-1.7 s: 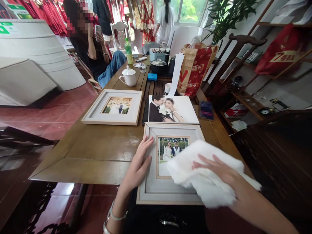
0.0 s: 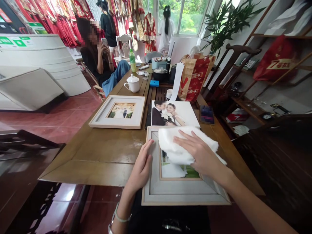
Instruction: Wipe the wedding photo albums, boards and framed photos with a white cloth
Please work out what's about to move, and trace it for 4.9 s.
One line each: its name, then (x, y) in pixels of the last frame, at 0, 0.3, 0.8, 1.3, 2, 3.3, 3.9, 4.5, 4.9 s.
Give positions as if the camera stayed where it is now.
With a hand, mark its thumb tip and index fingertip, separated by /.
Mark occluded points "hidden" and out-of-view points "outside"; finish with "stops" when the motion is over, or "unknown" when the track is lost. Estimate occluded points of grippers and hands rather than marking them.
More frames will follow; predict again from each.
white cloth: (188, 145) (171, 139) (193, 186) (180, 157) (196, 143) (206, 170) (211, 154) (202, 140) (214, 173)
left hand: (151, 155)/(154, 141) (151, 154)/(149, 138) (155, 157)/(154, 140) (152, 155)/(154, 141) (152, 155)/(156, 141) stops
right hand: (193, 156)/(172, 142) (177, 152)/(158, 142) (205, 202)/(176, 194) (188, 179)/(161, 162) (196, 156)/(178, 139) (215, 187)/(185, 175) (211, 170)/(191, 156) (193, 150)/(186, 134) (214, 195)/(192, 172)

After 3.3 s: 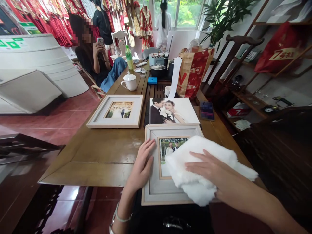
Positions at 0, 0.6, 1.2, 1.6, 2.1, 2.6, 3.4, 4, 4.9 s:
white cloth: (206, 168) (211, 152) (202, 138) (214, 170) (193, 143) (196, 164) (188, 165) (179, 181) (185, 168)
right hand: (215, 185)/(185, 173) (211, 167)/(190, 154) (193, 148)/(185, 132) (214, 193)/(191, 170) (197, 158)/(180, 138) (207, 190)/(174, 163) (200, 187)/(172, 169) (188, 199)/(157, 178) (195, 192)/(164, 169)

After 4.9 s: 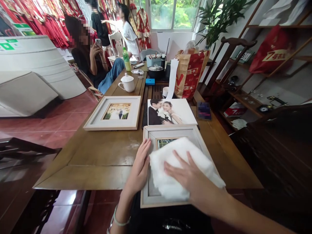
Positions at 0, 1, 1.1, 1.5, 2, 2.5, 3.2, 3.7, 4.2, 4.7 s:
white cloth: (183, 168) (190, 185) (193, 191) (192, 135) (213, 180) (194, 134) (206, 170) (190, 148) (201, 154) (193, 147)
right hand: (194, 192)/(163, 170) (196, 206)/(170, 194) (195, 209)/(177, 212) (196, 148)/(180, 143) (223, 199)/(192, 180) (195, 146)/(181, 135) (216, 183)/(203, 165) (200, 170)/(173, 150) (213, 169)/(191, 155) (199, 168)/(174, 148)

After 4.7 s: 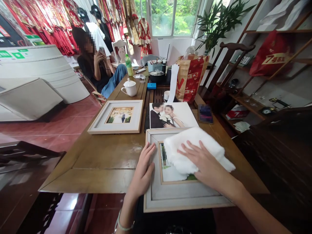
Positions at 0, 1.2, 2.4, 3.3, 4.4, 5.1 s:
white cloth: (195, 150) (175, 137) (184, 174) (192, 196) (226, 189) (212, 163)
right hand: (202, 171)/(176, 151) (177, 149)/(160, 140) (188, 198)/(163, 177) (215, 232)/(170, 206) (242, 208)/(209, 186) (215, 177)/(193, 164)

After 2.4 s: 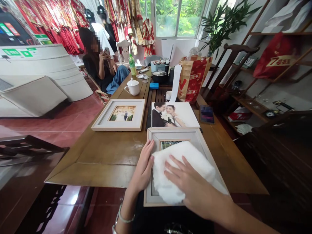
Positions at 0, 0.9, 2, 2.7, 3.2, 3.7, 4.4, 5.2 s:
white cloth: (184, 172) (192, 193) (226, 188) (212, 162) (181, 193) (191, 142) (201, 136) (207, 139)
right hand: (187, 195)/(163, 174) (212, 227)/(170, 201) (240, 208)/(209, 185) (214, 177)/(193, 163) (177, 227)/(157, 203) (191, 155)/(174, 142) (199, 146)/(183, 136) (201, 147)/(188, 137)

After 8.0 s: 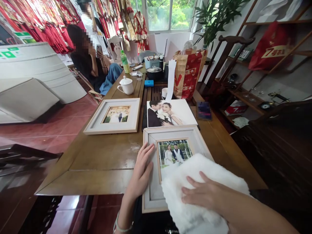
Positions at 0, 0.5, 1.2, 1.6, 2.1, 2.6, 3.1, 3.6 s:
white cloth: (202, 193) (184, 138) (184, 143) (173, 134) (190, 197) (185, 172) (182, 199) (201, 151)
right hand: (215, 218)/(180, 206) (188, 153)/(166, 138) (187, 154)/(164, 142) (179, 145)/(156, 143) (183, 218)/(162, 209) (182, 192)/(160, 176) (167, 213)/(156, 207) (211, 171)/(180, 155)

